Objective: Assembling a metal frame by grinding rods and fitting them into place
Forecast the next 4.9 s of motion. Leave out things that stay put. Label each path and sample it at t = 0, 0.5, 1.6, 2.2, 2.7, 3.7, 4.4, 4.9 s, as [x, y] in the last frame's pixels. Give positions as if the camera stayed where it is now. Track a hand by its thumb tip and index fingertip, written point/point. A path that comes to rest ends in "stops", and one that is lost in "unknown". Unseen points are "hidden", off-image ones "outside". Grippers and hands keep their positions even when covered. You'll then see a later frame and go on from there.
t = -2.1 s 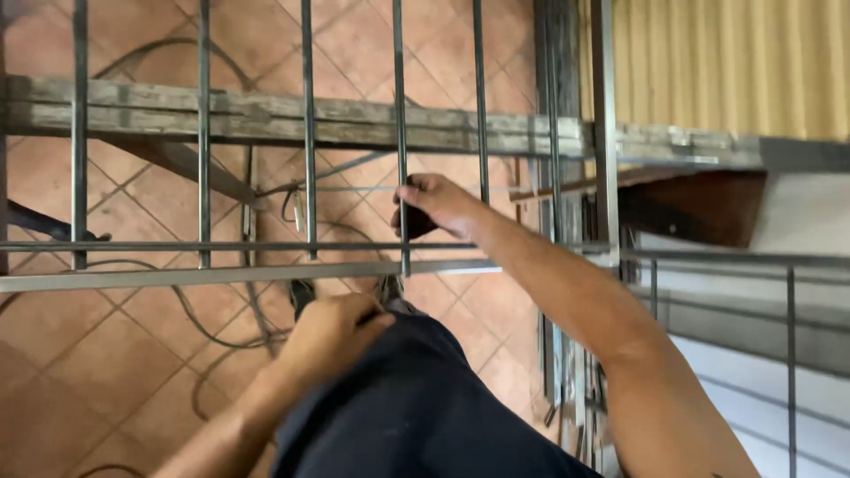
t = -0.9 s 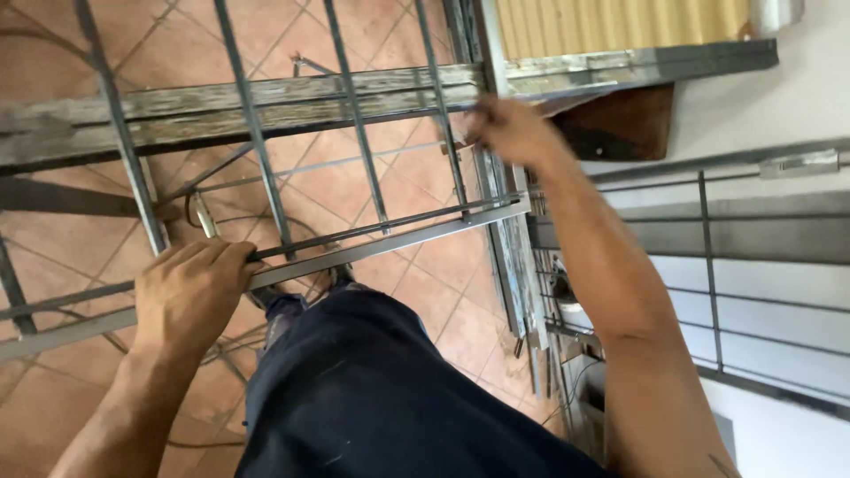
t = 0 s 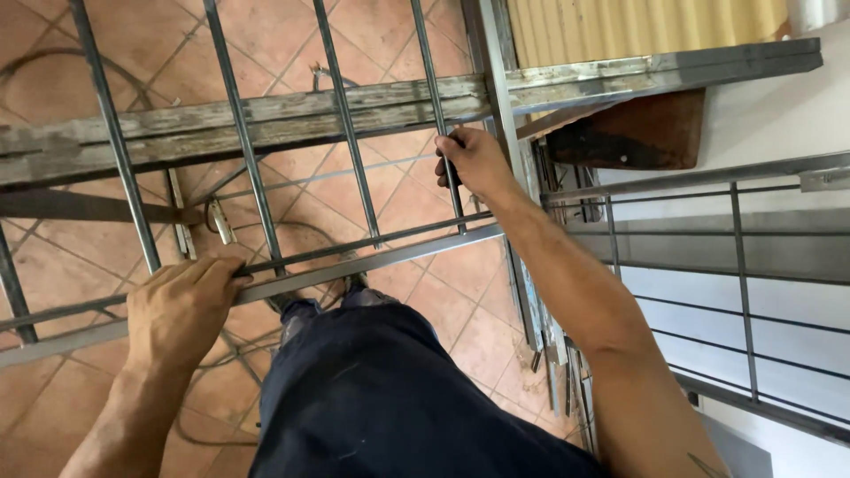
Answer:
square-tube metal frame: [242, 133] [242, 133] [242, 133] [242, 133] [260, 117] [224, 143] [215, 117] [215, 117]
dark metal crossbar: [266, 266] [273, 264] [210, 270] [279, 251] [310, 250] [309, 238] [295, 243] [295, 246]
round steel rod: [438, 113] [429, 103] [421, 57] stops
left hand: [235, 282]/[236, 268] [256, 279]/[243, 265] [273, 265]/[267, 257] [354, 249]/[350, 235] [466, 220]/[433, 224] [443, 231]/[425, 223] [463, 223]/[431, 220] [404, 215]/[391, 206]
right hand: [439, 137]/[440, 154] [427, 115]/[437, 143] [379, 240]/[391, 237] [394, 268]/[405, 261] [477, 221]/[466, 216] [473, 178]/[475, 174] [464, 229]/[475, 233] [428, 220]/[433, 219]

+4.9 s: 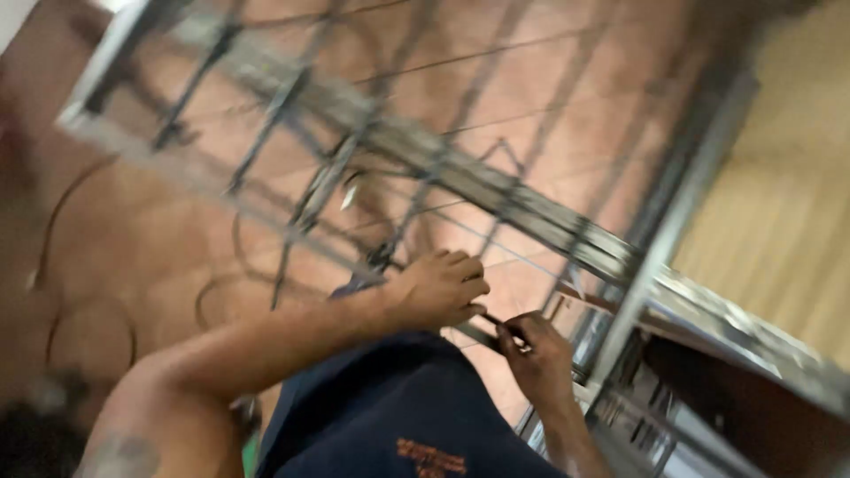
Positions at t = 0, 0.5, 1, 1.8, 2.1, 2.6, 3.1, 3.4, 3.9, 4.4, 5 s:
dark metal crossbar: [392, 266] [296, 220] [276, 204] [325, 235] [322, 233] [314, 232] [311, 228] [308, 226] [309, 227] [317, 231] [322, 236]
left hand: [485, 308]/[481, 293] [236, 216]/[233, 216] [201, 165]/[197, 148] [389, 268]/[367, 257] [386, 273]/[364, 257] [375, 245]/[364, 228] [308, 198]/[285, 207] [308, 208]/[284, 212] [299, 254]/[292, 221] [284, 255]/[290, 228] [294, 260]/[289, 228]
right hand: [500, 327]/[505, 329] [362, 257]/[367, 253] [346, 251]/[363, 233] [385, 275]/[409, 283] [388, 276]/[412, 281] [503, 303]/[503, 294] [470, 266]/[474, 284] [467, 267]/[474, 289] [456, 271]/[482, 260] [376, 289]/[413, 283] [374, 302]/[408, 289]

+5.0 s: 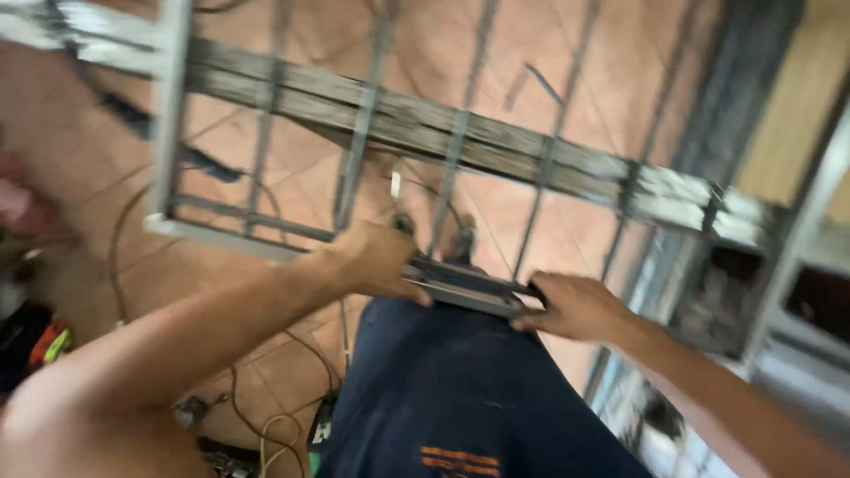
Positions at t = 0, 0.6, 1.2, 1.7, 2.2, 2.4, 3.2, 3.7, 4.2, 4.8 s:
square-tube metal frame: [465, 139] [465, 139] [465, 139] [415, 126] [427, 89] [424, 70] [465, 40] [485, 83] [478, 113] [478, 113]
dark metal crossbar: [438, 267] [438, 259] [393, 273] [322, 254] [312, 235] [311, 232] [336, 240] [323, 240] [322, 223] [453, 278]
left hand: [426, 304]/[401, 266] [438, 284]/[395, 261] [353, 282]/[326, 284] [168, 149]/[183, 151] [154, 130]/[180, 160] [152, 131]/[178, 160] [174, 123]/[189, 132] [196, 123]/[203, 129] [200, 207]/[217, 215] [275, 285]/[286, 268]
right hand: [513, 324]/[535, 298] [511, 305]/[540, 284] [452, 285]/[460, 265] [255, 267]/[286, 234] [250, 261]/[288, 232] [248, 263]/[284, 232] [264, 255]/[301, 232] [240, 258]/[285, 233] [298, 227]/[311, 200] [334, 250]/[355, 242]

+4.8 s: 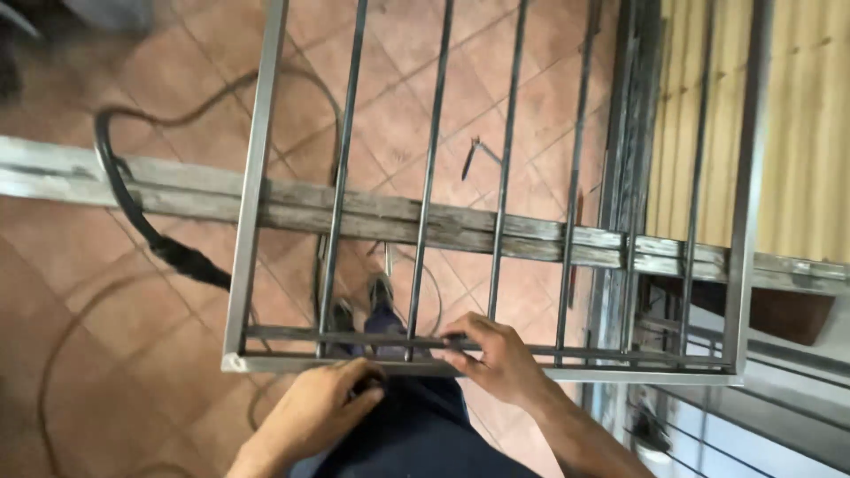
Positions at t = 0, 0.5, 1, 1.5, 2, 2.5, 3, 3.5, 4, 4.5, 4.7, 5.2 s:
square-tube metal frame: [502, 199] [502, 199] [502, 199] [556, 208] [577, 210] [600, 215] [603, 225] [616, 222] [642, 223] [666, 242] [614, 243] [516, 251]
dark metal crossbar: [489, 348] [428, 302] [428, 302] [403, 320] [381, 325] [383, 323] [368, 330] [374, 333] [375, 327] [377, 328] [400, 323] [515, 289]
left hand: [377, 396]/[380, 376] [442, 421]/[448, 403] [591, 414]/[586, 402] [714, 397]/[663, 356] [701, 387]/[651, 354] [697, 388]/[651, 353] [676, 384]/[654, 348] [670, 383]/[638, 348] [664, 380]/[640, 345] [684, 387]/[656, 358] [684, 375]/[662, 355] [328, 324]/[317, 339]
right hand: [442, 352]/[444, 339] [463, 429]/[473, 392] [600, 431]/[603, 416] [775, 310]/[749, 305] [766, 295]/[738, 307] [770, 299]/[737, 305] outside [829, 343]/[803, 359] outside/[841, 358] [838, 362]/[817, 377] [794, 362]/[770, 367] [450, 381]/[430, 348]

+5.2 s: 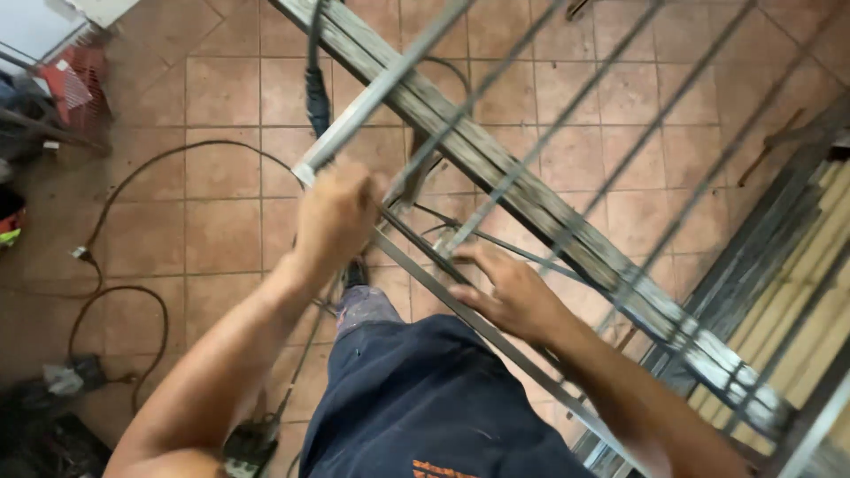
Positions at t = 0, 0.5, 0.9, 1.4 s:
square-tube metal frame: [584, 206] [529, 131] [546, 89] [479, 43]
dark metal crossbar: [531, 339] [450, 277] [447, 275] [395, 267]
left hand: [382, 191]/[366, 197] [368, 93]/[354, 123] [360, 86]/[354, 122] [283, 44]/[294, 67]
right hand: [452, 289]/[451, 256] [360, 227]/[385, 229] [357, 240]/[386, 241] [347, 250]/[396, 217]

